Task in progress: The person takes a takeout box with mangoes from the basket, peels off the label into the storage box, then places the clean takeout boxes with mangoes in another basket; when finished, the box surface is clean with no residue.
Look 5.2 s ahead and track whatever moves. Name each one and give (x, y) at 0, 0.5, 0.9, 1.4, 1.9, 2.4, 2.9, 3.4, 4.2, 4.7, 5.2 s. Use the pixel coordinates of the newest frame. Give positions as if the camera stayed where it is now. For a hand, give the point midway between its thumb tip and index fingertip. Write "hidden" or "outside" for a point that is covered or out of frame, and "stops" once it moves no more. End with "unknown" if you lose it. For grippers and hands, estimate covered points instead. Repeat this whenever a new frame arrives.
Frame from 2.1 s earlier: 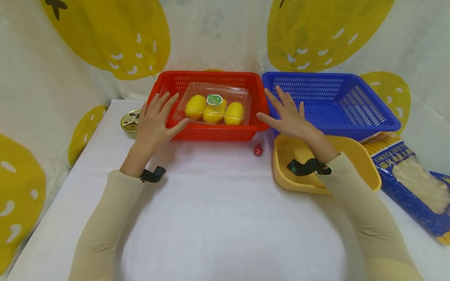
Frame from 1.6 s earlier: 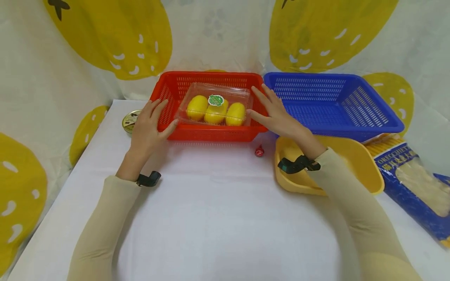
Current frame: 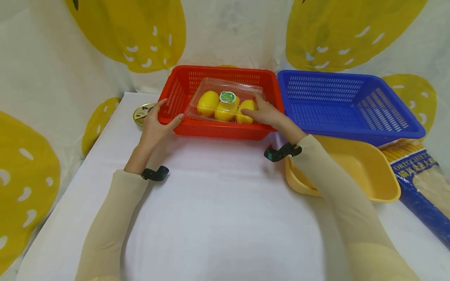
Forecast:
clear plastic takeout box of mangoes: (226, 101) (225, 101) (224, 101) (225, 101) (225, 96) (224, 94) (228, 91) (230, 87) (235, 92) (239, 100) (240, 108)
round green and white label: (227, 97) (224, 96) (223, 96) (224, 95) (225, 89) (226, 85) (229, 83) (232, 76) (238, 80) (242, 88) (243, 96)
right hand: (252, 99) (257, 95) (256, 94) (259, 91) (260, 88) (262, 86) (266, 84) (271, 78) (280, 81) (285, 87) (287, 95)

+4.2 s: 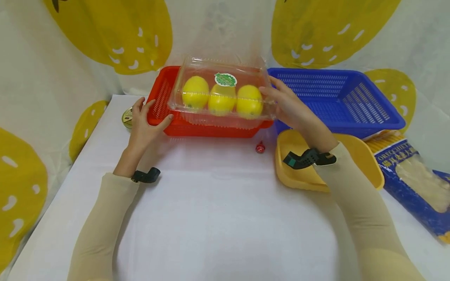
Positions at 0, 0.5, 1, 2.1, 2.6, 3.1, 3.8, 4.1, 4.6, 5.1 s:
clear plastic takeout box of mangoes: (222, 91) (227, 99) (228, 107) (227, 134) (223, 147) (220, 157) (216, 168) (215, 172) stops
round green and white label: (225, 80) (229, 87) (230, 96) (228, 124) (224, 138) (220, 149) (216, 161) (215, 165) stops
left hand: (166, 107) (172, 100) (179, 104) (174, 126) (172, 134) (177, 140) (183, 152) stops
right hand: (266, 80) (271, 85) (274, 93) (278, 117) (275, 133) (270, 145) (260, 158) (258, 162) stops

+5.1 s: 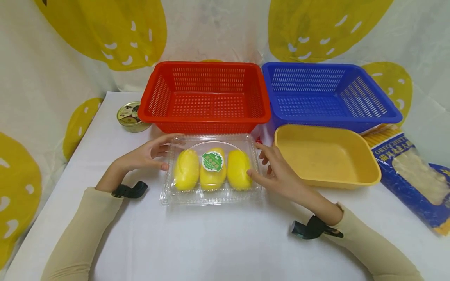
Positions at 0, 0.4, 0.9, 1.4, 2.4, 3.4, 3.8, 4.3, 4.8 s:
round green and white label: (212, 162) (212, 162) (212, 162) (212, 162) (212, 163) (220, 163) (235, 156) (265, 148) (285, 151)
right hand: (256, 159) (247, 153) (230, 157) (225, 157) (221, 157) (231, 155) (247, 150) (278, 144) (300, 146)

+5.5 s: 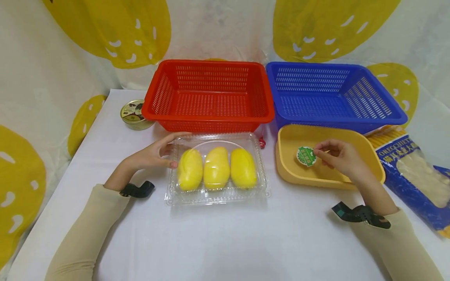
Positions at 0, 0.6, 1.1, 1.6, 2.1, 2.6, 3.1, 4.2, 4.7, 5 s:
clear plastic takeout box of mangoes: (217, 168) (217, 168) (217, 168) (217, 168) (217, 168) (217, 168) (217, 168) (221, 168) (228, 168) (235, 166)
round green and white label: (306, 156) (316, 161) stops
left hand: (190, 150) (189, 149) (189, 149) (189, 149) (188, 149) (189, 149) (186, 146) (190, 150) (196, 148) (203, 145)
right hand: (321, 152) (329, 156) (328, 154) (334, 148) (354, 138) (372, 130) (378, 120) stops

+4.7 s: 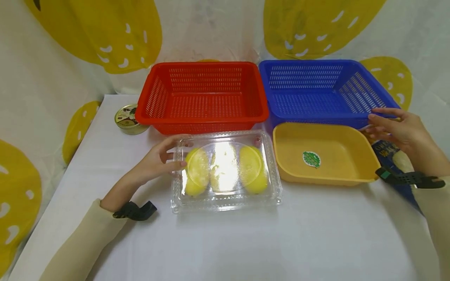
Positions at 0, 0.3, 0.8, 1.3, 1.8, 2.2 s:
clear plastic takeout box of mangoes: (225, 169) (232, 167) (247, 164) (271, 145) (287, 131) (296, 112)
left hand: (192, 151) (199, 147) (212, 140) (231, 122) (244, 108) (250, 94)

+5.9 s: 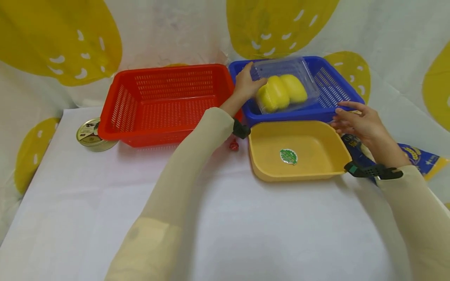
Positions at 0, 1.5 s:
clear plastic takeout box of mangoes: (285, 86) (295, 91)
left hand: (264, 68) (279, 89)

